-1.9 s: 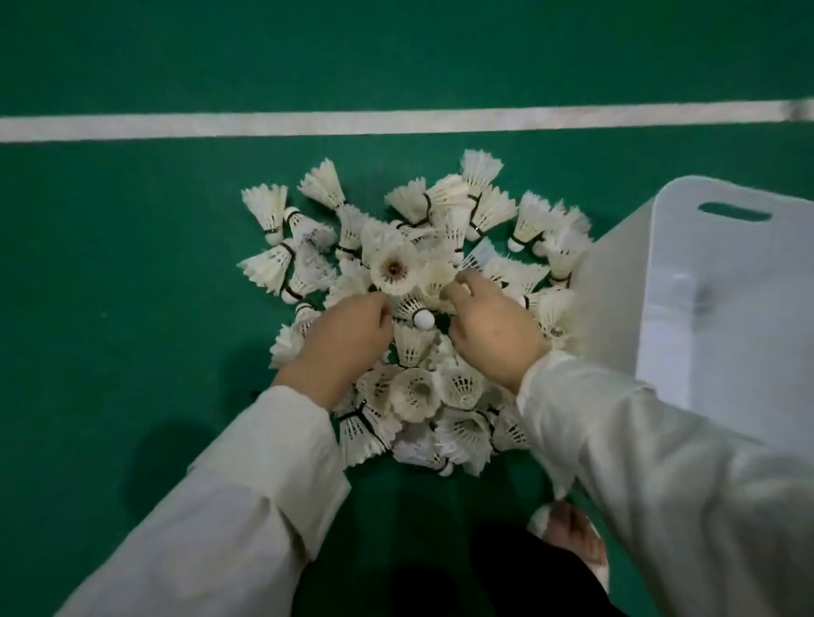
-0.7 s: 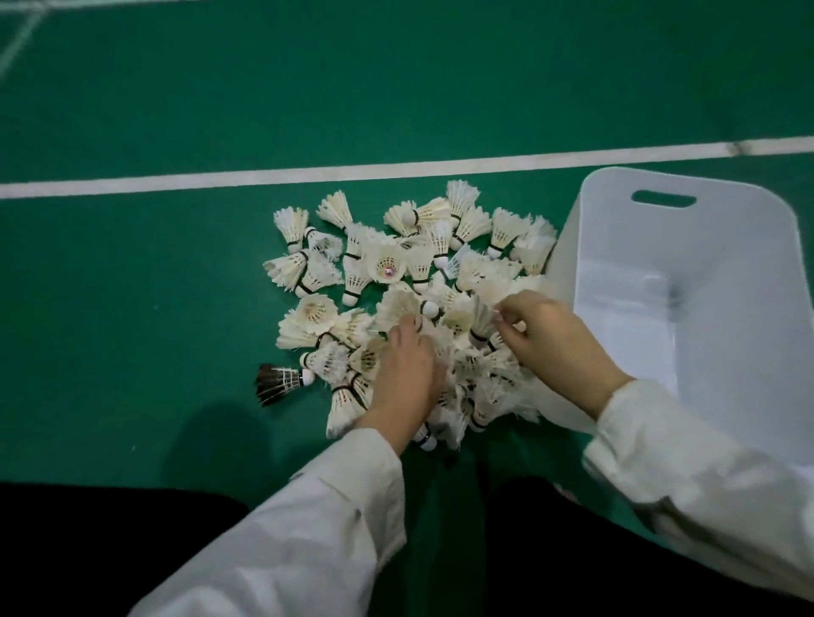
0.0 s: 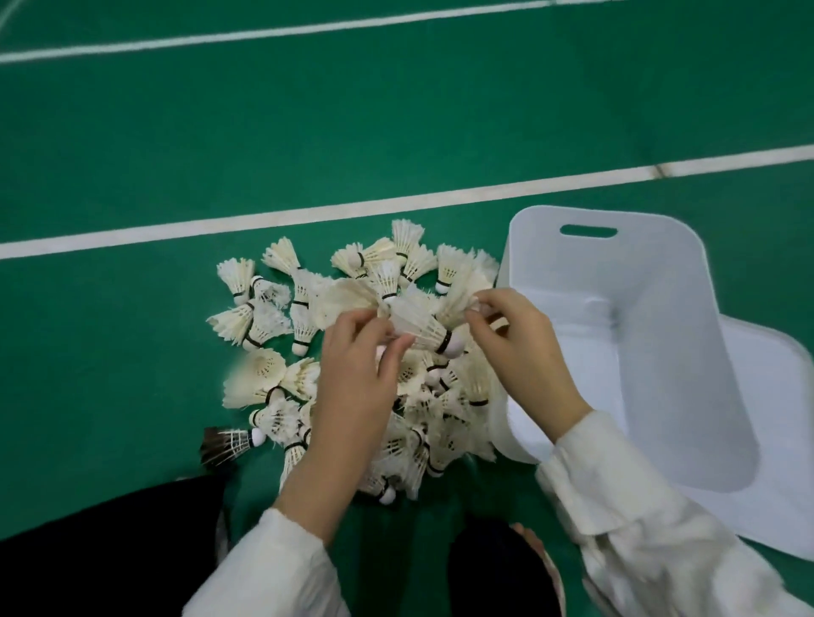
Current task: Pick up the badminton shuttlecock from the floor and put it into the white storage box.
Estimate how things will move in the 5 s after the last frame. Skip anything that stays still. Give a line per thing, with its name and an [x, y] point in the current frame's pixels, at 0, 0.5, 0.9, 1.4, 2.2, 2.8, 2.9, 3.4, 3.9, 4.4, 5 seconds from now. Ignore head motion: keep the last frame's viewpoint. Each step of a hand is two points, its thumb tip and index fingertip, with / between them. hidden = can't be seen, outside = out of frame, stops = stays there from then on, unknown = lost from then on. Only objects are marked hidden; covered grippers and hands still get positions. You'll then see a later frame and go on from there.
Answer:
white feather shuttlecock: [464, 295] [627, 292] [529, 298] [575, 329] stops
white feather shuttlecock: [426, 328] [598, 334] [563, 375] [561, 367] [529, 303] stops
cream feather shuttlecock: [343, 303] [559, 276] [528, 317] [530, 318] [508, 314] [579, 310] [565, 336] hidden hidden hidden hidden
cream feather shuttlecock: hidden hidden hidden hidden hidden hidden hidden hidden [405, 370] [403, 356] [390, 335]
cream feather shuttlecock: hidden hidden hidden hidden hidden hidden hidden hidden [336, 411] [350, 407] [346, 362]
cream feather shuttlecock: hidden hidden hidden hidden hidden hidden hidden hidden hidden [316, 372] [301, 340]
left hand: [409, 335]/[400, 334] [596, 321]/[577, 321] [570, 363]/[540, 368] [563, 361]/[546, 367] [505, 318]/[504, 318] [488, 317]/[480, 304] [494, 355]/[474, 338] [470, 360]/[451, 371] [298, 386]/[283, 385] [349, 419]/[343, 393] [347, 367]/[342, 371]
right hand: [469, 306]/[463, 301] [641, 291]/[636, 289] [544, 312]/[531, 306] [553, 367]/[549, 334] [545, 296]/[539, 268] [590, 307]/[602, 312] [573, 333]/[583, 335] [498, 324]/[487, 309] [413, 404]/[407, 388] [407, 385]/[409, 369] [386, 339]/[396, 347]

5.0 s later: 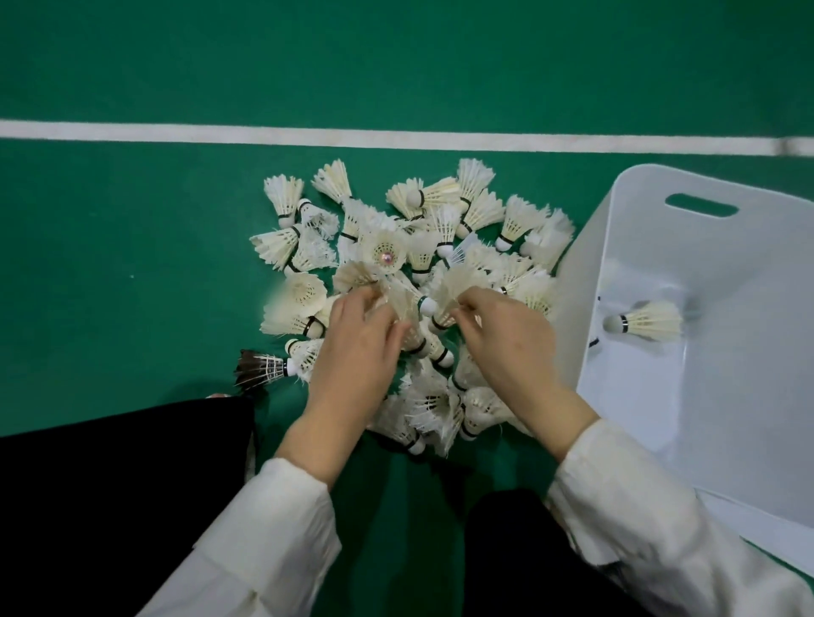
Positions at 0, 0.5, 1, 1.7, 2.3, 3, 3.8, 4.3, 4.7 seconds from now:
cream feather shuttlecock: [455, 290] [713, 238] [636, 342] [592, 325] stops
cream feather shuttlecock: [404, 312] [676, 258] [656, 362] [679, 352] [634, 298] [622, 303] stops
cream feather shuttlecock: [357, 280] [611, 165] [618, 286] [632, 263] [617, 297] [687, 324] [672, 333] [665, 338] [665, 338]
white feather shuttlecock: hidden hidden hidden hidden hidden hidden hidden [465, 373] [446, 353]
white feather shuttlecock: hidden hidden hidden hidden hidden hidden hidden [421, 376] [363, 379]
left hand: [405, 318]/[395, 321] [672, 241]/[640, 248] [659, 352]/[623, 355] [678, 314]/[680, 279] [633, 331]/[626, 316] [589, 285]/[590, 245] [513, 410]/[503, 400] [405, 363]/[403, 368] [356, 323]/[352, 337]
right hand: [453, 294]/[459, 304] [724, 249]/[708, 257] [654, 345]/[645, 348] [654, 362]/[693, 338] [634, 302]/[643, 300] [691, 327]/[713, 334] [673, 320]/[659, 306] [482, 369]/[475, 340] [458, 353]/[453, 340]

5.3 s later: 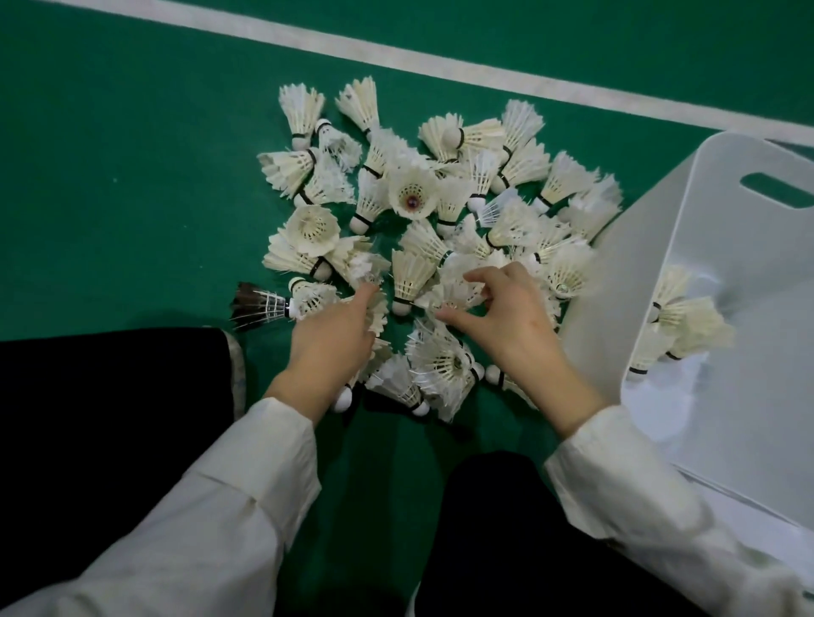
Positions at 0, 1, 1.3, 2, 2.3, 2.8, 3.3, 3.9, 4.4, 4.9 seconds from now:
white feather shuttlecock: [452, 290] [763, 250] [759, 276] [746, 290] [741, 296] stops
cream feather shuttlecock: hidden [718, 142] [789, 234] [764, 258] [672, 261] stops
white feather shuttlecock: [356, 375] [553, 279] [616, 341] [611, 347] [661, 279] [674, 280] [722, 298] [736, 267] [727, 271] [727, 271]
frayed white shuttlecock: hidden hidden hidden hidden hidden hidden hidden hidden [437, 352] [515, 287]
left hand: [365, 320]/[376, 277] [721, 151]/[695, 155] [788, 251]/[757, 251] [785, 243]/[763, 221] outside/[777, 257] [723, 277]/[722, 277] [767, 279]/[791, 265] [465, 291]/[468, 271] [396, 357]/[398, 344] [434, 343]/[427, 322]
right hand: [435, 305]/[464, 270] outside outside/[801, 285] [756, 283]/[754, 284] [725, 279]/[709, 284] [783, 293]/[781, 238] [811, 292]/[801, 297] [765, 286]/[751, 266] [440, 360]/[437, 349] [489, 311]/[529, 283]

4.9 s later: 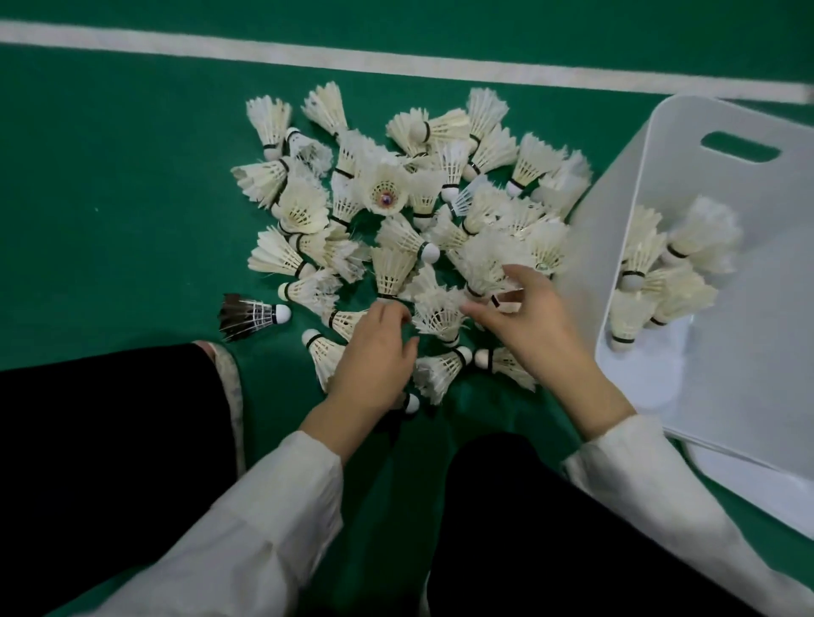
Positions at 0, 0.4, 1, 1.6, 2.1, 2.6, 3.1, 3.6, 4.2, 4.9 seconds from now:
frayed white shuttlecock: [486, 267] [487, 272] [510, 269] [500, 270] [669, 209] [772, 261] [716, 285] [723, 275] stops
cream feather shuttlecock: [348, 326] [348, 326] [369, 328] [388, 330] [615, 235] [689, 348] [677, 348] [704, 341] [599, 317] [584, 356]
frayed white shuttlecock: [439, 314] [438, 306] [397, 294] [346, 263] [549, 118] [666, 253] [663, 264] [666, 247] [586, 224] [734, 349]
left hand: [416, 331]/[408, 312] [457, 336]/[445, 313] [384, 291]/[393, 267] [371, 304]/[365, 300] [574, 196]/[553, 201] [665, 324]/[654, 320] [664, 324]/[643, 321] [694, 306]/[662, 302] [588, 253]/[595, 253] [535, 269]/[532, 245]
right hand: [463, 294]/[502, 263] [487, 299]/[490, 296] [499, 288]/[494, 297] [497, 293]/[491, 287] [678, 245]/[657, 236] [791, 297]/[770, 304] [735, 307]/[730, 262] [693, 324]/[697, 321] [608, 294]/[613, 269] [773, 332]/[772, 337]

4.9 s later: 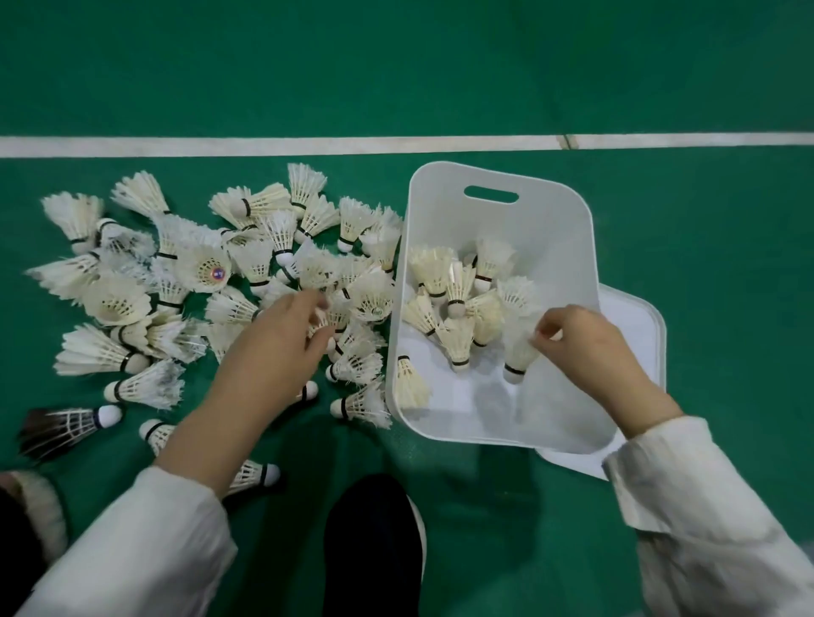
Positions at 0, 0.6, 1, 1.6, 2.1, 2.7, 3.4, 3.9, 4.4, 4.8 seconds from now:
frayed white shuttlecock: [520, 352] [511, 333] [508, 333] [503, 335] [503, 335] [503, 335] [503, 335] hidden hidden hidden
frayed white shuttlecock: [303, 392] [293, 391] [274, 370] [245, 369] [273, 373] [275, 360] [267, 316] [524, 332] [493, 366] [497, 382]
white feather shuttlecock: hidden hidden hidden hidden [231, 311] [167, 336] [236, 295] [421, 287] [441, 325] [445, 325]
cream feather shuttlecock: [228, 348] [228, 348] [228, 348] [228, 348] [232, 354] [213, 433] [231, 399] [364, 397] [387, 417] [384, 418]
left hand: [330, 322]/[327, 301] [282, 417]/[280, 386] [289, 373]/[267, 372] [246, 362]/[265, 379] [222, 343]/[213, 319] [212, 355]/[207, 346] [240, 318]/[242, 317] [420, 301]/[415, 298] [437, 339]/[428, 337] [441, 339]/[434, 337]
right hand: [536, 333]/[540, 337] [516, 355]/[510, 346] [394, 309]/[391, 293] [246, 384]/[263, 375] [309, 379]/[301, 373] [300, 363]/[300, 363] [289, 313]/[291, 314] [550, 326]/[542, 328] [519, 372]/[502, 363] [484, 324]/[467, 292]

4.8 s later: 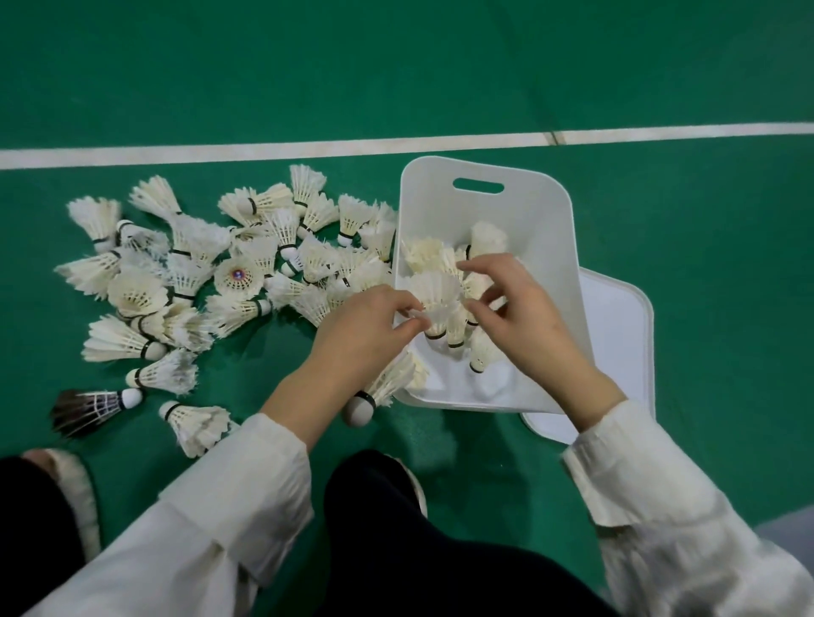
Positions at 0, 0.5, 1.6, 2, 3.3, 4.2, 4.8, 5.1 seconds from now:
cream feather shuttlecock: [382, 385] [357, 302] [385, 277] [428, 280] [439, 327] stops
frayed white shuttlecock: hidden [353, 342] [353, 342] [353, 342] [276, 352] [250, 356] [248, 344] [247, 340]
white feather shuttlecock: [196, 425] [196, 425] [196, 425] [196, 425] [196, 425] [198, 416] [210, 421] [214, 413]
left hand: [431, 311]/[425, 312] [356, 263]/[352, 266] [369, 288]/[376, 287] [356, 291]/[363, 263] [274, 346]/[273, 356] [185, 422]/[181, 409] [179, 398]/[189, 389] [184, 400]/[187, 388]
right hand: [469, 297]/[453, 268] [452, 309]/[452, 313] [409, 302]/[397, 242] [456, 282]/[457, 278] [290, 376]/[284, 351] [275, 363]/[272, 359] [272, 356]/[270, 349] [270, 347]/[270, 342]

